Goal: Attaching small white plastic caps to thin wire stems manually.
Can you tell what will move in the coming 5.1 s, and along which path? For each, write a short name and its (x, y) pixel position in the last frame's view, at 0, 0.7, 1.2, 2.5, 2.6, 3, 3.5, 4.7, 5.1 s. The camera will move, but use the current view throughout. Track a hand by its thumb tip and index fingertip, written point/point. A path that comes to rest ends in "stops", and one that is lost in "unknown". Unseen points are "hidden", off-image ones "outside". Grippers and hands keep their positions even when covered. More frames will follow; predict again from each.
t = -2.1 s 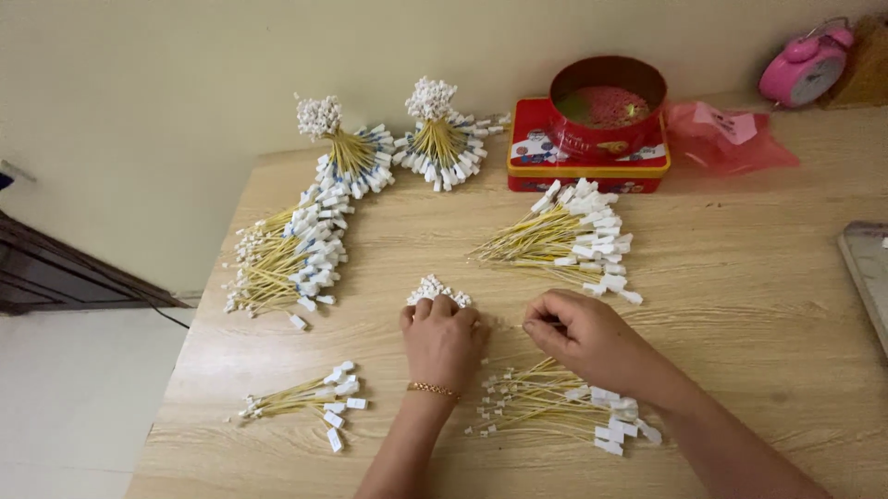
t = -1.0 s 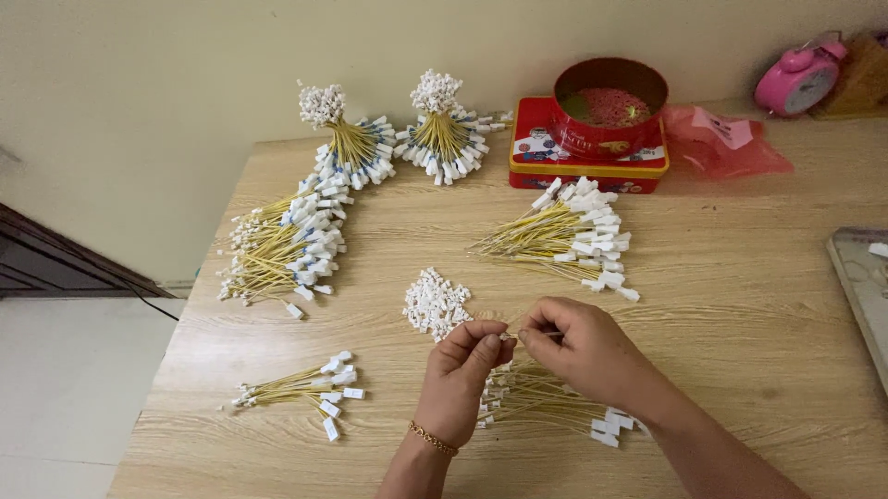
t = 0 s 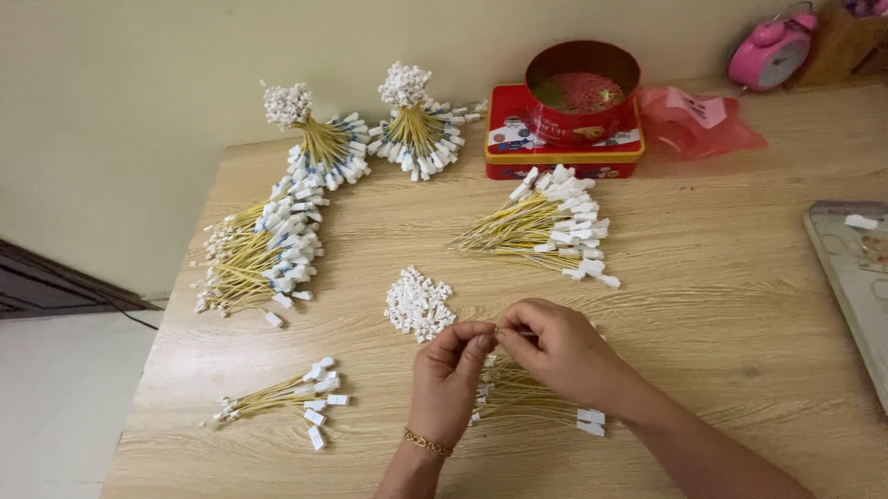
yellow wire with white connector: hidden (542, 262) (537, 340) (522, 337) (519, 337) (519, 342) (523, 328) (524, 338) (521, 340)
left hand: (485, 340)/(491, 330) (492, 354)/(494, 341) (533, 345)/(535, 331) (484, 344)/(490, 335) (483, 345)/(491, 336) (483, 351)/(487, 354) (443, 327)/(441, 316) (479, 344)/(483, 333) (485, 350)/(490, 342)
right hand: (500, 338)/(505, 337) (572, 280)/(578, 266) (559, 351)/(563, 324) (499, 343)/(499, 338) (499, 341)/(497, 343) (499, 348)/(500, 346) (504, 334)/(510, 332) (505, 344)/(508, 344) (503, 347)/(509, 341)

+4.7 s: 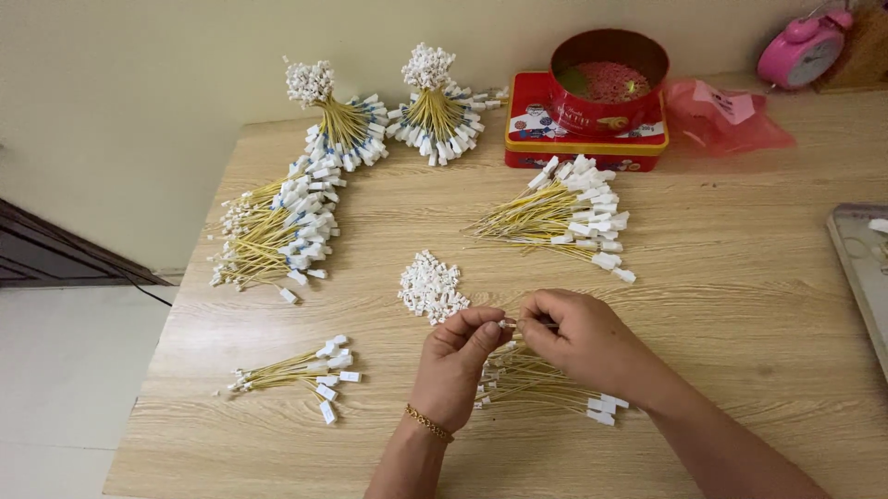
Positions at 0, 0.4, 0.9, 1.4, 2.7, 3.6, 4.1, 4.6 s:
yellow wire with white connector: hidden hidden hidden (526, 239) (508, 316) (531, 320) (542, 313) (551, 312)
left hand: (495, 328)/(499, 317) (501, 335)/(505, 327) (501, 342)/(501, 336) (503, 346)/(502, 336) (497, 323)/(502, 325) (485, 324)/(487, 322) (444, 300)/(442, 288) (458, 272)/(452, 272)
right hand: (523, 329)/(525, 329) (521, 332)/(527, 326) (563, 281)/(567, 289) (561, 242)/(556, 233) (512, 326)/(512, 312) (514, 323)/(511, 323) (518, 318)/(520, 318) (526, 316)/(529, 316)

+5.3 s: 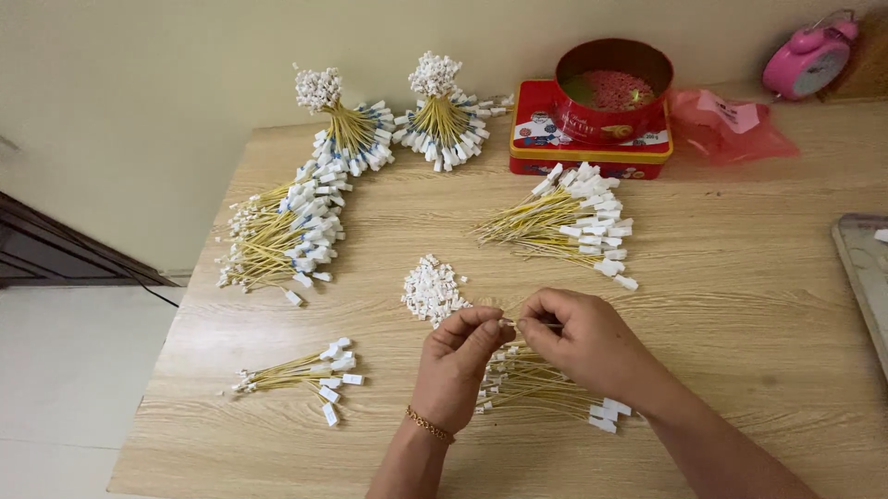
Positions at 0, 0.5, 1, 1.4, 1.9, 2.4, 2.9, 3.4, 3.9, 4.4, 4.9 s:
yellow wire with white connector: hidden hidden hidden hidden (567, 246) (552, 311) (516, 326) (536, 326) (532, 339) (548, 317) (547, 318)
left hand: (490, 328)/(495, 316) (499, 334)/(504, 324) (493, 345)/(494, 334) (500, 344)/(501, 333) (513, 345)/(512, 329) (539, 324)/(534, 319) (506, 335)/(502, 335) (490, 333)/(497, 329) (492, 346)/(490, 345) (462, 286)/(462, 281) (497, 315)/(494, 312)
right hand: (523, 328)/(525, 329) (520, 334)/(526, 331) (572, 278)/(579, 282) (608, 258)/(612, 247) (591, 266)/(601, 253) (588, 316)/(587, 291) (518, 335)/(520, 318) (522, 329)/(528, 326) (513, 346)/(514, 335) (531, 318)/(530, 317) (530, 317)/(529, 320)

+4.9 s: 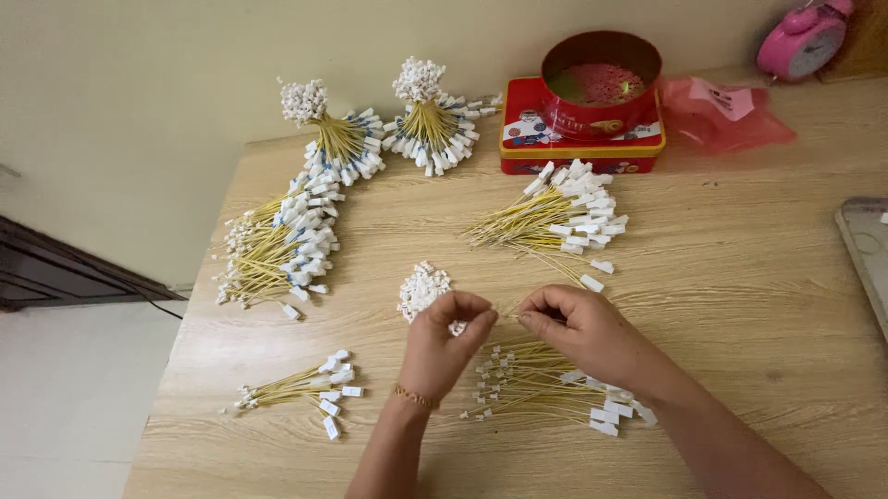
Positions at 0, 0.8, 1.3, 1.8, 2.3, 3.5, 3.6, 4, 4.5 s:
bunch of yellow wires with white connectors: (555, 388) (555, 388) (555, 388) (555, 388) (555, 388) (555, 388) (555, 388) (581, 375) (565, 383)
yellow wire with white connector: (541, 317) (536, 332) (534, 337) (534, 336) (537, 337) hidden hidden hidden hidden
yellow wire with white connector: hidden hidden hidden hidden hidden (556, 267) (558, 264) (559, 269) (589, 283)
left hand: (491, 317)/(488, 314) (486, 337)/(494, 328) (484, 339)/(497, 333) (488, 339)/(499, 331) (492, 340)/(503, 331) (489, 348)/(489, 338) (494, 351)/(492, 340) (570, 415)/(542, 313) (556, 380)/(554, 359)
right hand: (523, 317)/(523, 320) (515, 334)/(519, 336) (516, 342)/(523, 342) (513, 343)/(521, 339) (517, 343)/(524, 339) (585, 301)/(609, 300) (585, 296)/(605, 294) (573, 292)/(594, 296) (593, 288)/(608, 285)

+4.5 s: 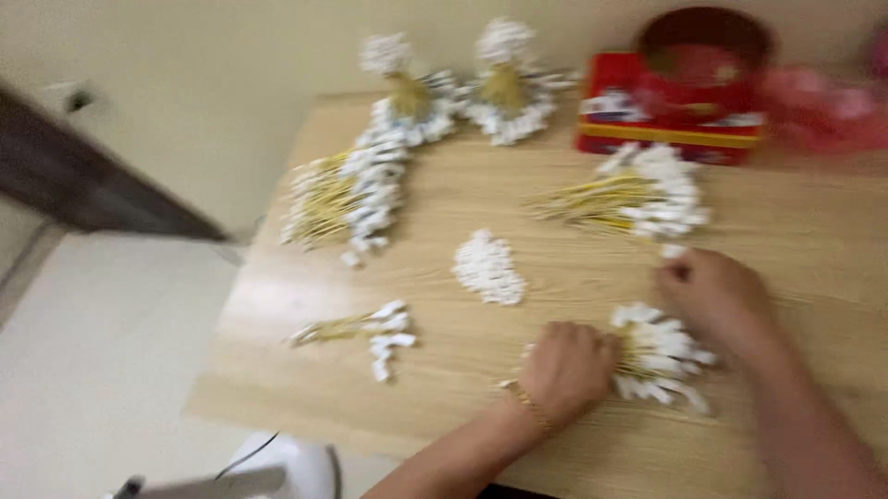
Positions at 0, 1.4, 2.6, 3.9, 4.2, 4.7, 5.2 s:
bunch of yellow wires with white connectors: (624, 363) (340, 341) stops
yellow wire with white connector: (652, 270) (614, 312) (575, 338) (597, 339) (593, 343) (587, 347) (589, 350)
left hand: (605, 362)/(604, 341) (570, 332)/(563, 278) (536, 339)/(547, 329) (526, 305)/(525, 299) (537, 338)/(545, 320) (533, 342)/(542, 331) (538, 351)/(547, 340)
right hand: (656, 276)/(672, 275) (600, 328)/(612, 309) (563, 339)/(568, 339) (580, 339)/(580, 342) (570, 344)/(575, 350) (567, 346)/(572, 351) (568, 354)/(573, 359)

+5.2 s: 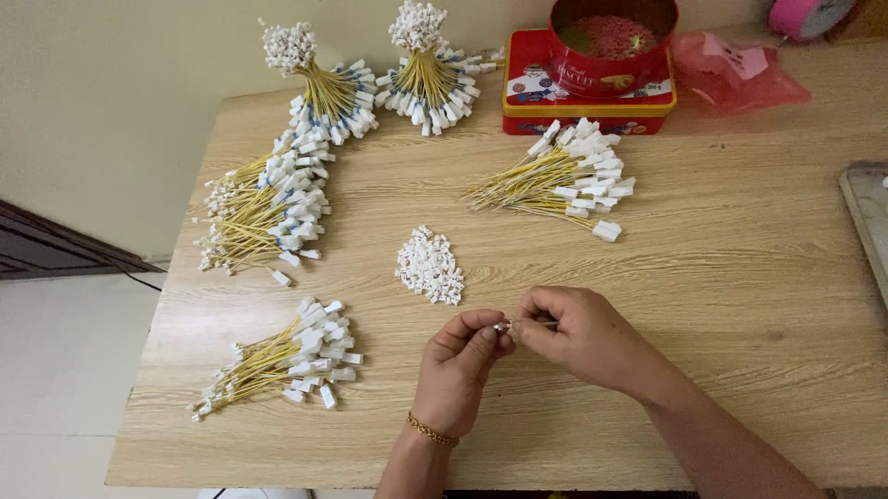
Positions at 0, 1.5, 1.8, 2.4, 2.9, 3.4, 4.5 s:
yellow wire with white connector: (538, 323) (560, 339) stops
yellow wire with white connector: hidden (558, 212) (544, 227) (552, 321) (546, 305) (523, 320) (532, 340)
left hand: (490, 331)/(498, 319) (497, 348)/(504, 327) (502, 337)/(502, 312) (538, 338)/(540, 319) (489, 328)/(489, 328) (482, 319)/(496, 309) (470, 339)/(472, 331)
right hand: (518, 330)/(524, 334) (594, 238)/(607, 227) (583, 262)/(597, 260) (592, 305)/(578, 307) (604, 270)/(603, 277) (519, 321)/(525, 316) (514, 350)/(517, 343)

